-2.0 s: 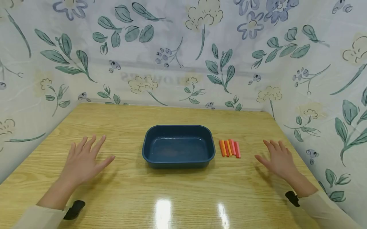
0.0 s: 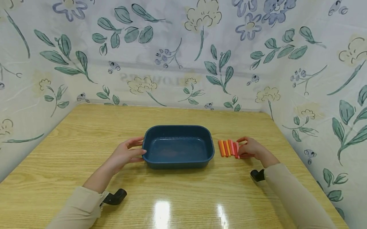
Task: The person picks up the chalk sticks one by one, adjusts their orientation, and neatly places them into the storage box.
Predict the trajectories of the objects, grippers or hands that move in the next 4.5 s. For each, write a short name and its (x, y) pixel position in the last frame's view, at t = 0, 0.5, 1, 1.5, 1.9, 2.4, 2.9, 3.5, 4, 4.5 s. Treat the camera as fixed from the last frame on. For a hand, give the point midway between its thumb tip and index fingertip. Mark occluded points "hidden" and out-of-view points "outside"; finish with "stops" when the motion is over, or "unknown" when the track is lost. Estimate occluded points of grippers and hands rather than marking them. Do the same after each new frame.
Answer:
light pink chalk stick: (236, 150) (238, 147) (231, 135) (219, 129) (206, 127) (190, 126) (176, 127) (163, 136) (161, 143) (162, 148)
right hand: (226, 146) (227, 141) (221, 132) (209, 125) (196, 122) (180, 121) (167, 125) (155, 135) (152, 142) (153, 144)

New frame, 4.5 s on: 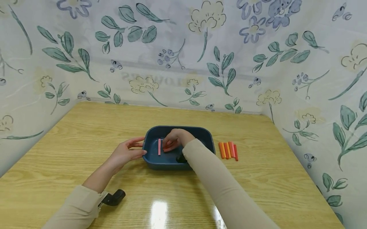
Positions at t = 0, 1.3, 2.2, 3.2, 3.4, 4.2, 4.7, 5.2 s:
red chalk stick: (236, 152) (236, 152) (236, 152) (236, 152) (236, 152) (237, 152) (238, 148) (232, 141)
right hand: (154, 144) (155, 129) (186, 134) (221, 142) (224, 143) (226, 148) (226, 142) (222, 137)

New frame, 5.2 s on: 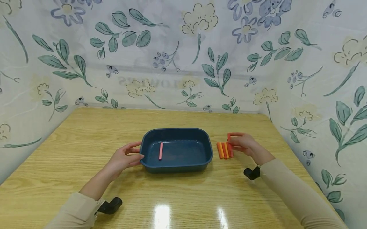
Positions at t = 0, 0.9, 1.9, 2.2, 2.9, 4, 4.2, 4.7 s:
red chalk stick: (229, 141) (213, 134) (182, 128) (172, 131) (165, 142) (164, 150) stops
right hand: (219, 137) (203, 130) (172, 124) (163, 128) (156, 141) (156, 141) (155, 138) (155, 137)

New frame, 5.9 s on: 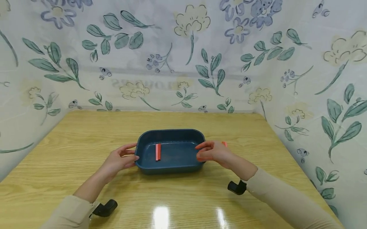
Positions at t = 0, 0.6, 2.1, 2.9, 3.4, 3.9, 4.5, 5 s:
salmon pink chalk stick: hidden hidden (229, 146) (212, 135) (198, 132) (183, 130) (168, 136) (163, 144)
right hand: (188, 151) (209, 148) (217, 141) (203, 130) (188, 128) (173, 125) (159, 133) (154, 142)

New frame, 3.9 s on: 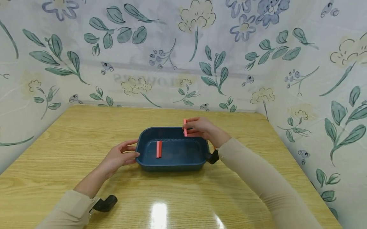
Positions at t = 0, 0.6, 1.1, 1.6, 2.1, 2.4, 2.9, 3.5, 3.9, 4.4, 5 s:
salmon pink chalk stick: (185, 128) (170, 133) (165, 142) (162, 149) stops
right hand: (175, 123) (160, 131) (155, 140) (155, 145) (154, 138) (151, 136) (158, 139) (174, 149) (195, 152) (212, 148) (216, 144)

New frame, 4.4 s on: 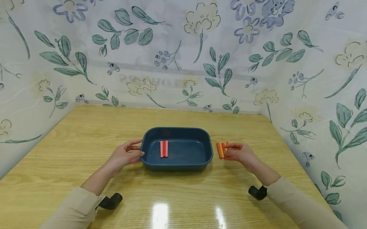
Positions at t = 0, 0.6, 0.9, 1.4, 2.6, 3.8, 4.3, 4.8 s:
orange-red chalk stick: (228, 148) (228, 148) (228, 148) (228, 148) (213, 129) (175, 131) (170, 141) (168, 147)
right hand: (215, 148) (220, 145) (219, 145) (218, 144) (203, 126) (166, 131) (161, 141) (161, 146)

